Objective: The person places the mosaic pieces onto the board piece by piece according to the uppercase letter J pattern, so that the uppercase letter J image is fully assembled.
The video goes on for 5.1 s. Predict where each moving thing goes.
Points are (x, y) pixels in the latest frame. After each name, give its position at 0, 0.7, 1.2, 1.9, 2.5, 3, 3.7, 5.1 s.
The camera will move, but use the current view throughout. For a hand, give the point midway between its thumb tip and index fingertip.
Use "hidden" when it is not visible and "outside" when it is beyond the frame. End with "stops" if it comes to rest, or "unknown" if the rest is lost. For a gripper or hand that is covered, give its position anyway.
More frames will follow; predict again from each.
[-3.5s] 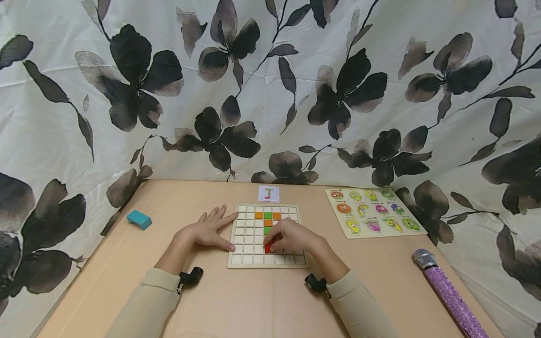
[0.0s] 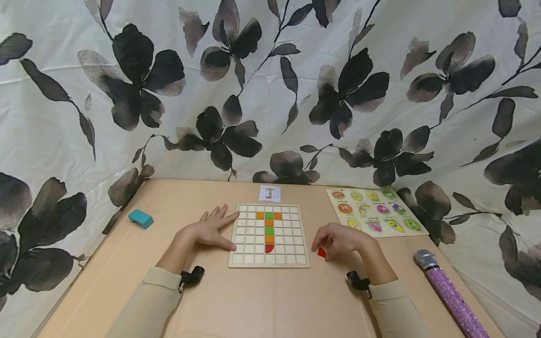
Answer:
red quarter-circle mosaic piece: (322, 253) (319, 246) (319, 246) (315, 243) (302, 231) (284, 228) (263, 227) (260, 247)
right hand: (318, 257) (318, 251) (315, 249) (313, 247) (299, 235) (283, 233) (262, 232) (259, 254)

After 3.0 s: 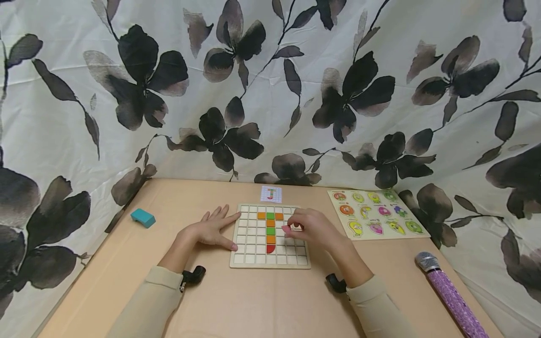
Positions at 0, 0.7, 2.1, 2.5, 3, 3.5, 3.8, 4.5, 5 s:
red quarter-circle mosaic piece: (287, 229) (265, 228) (262, 248) stops
right hand: (285, 234) (264, 233) (261, 255) (261, 255) (258, 255) stops

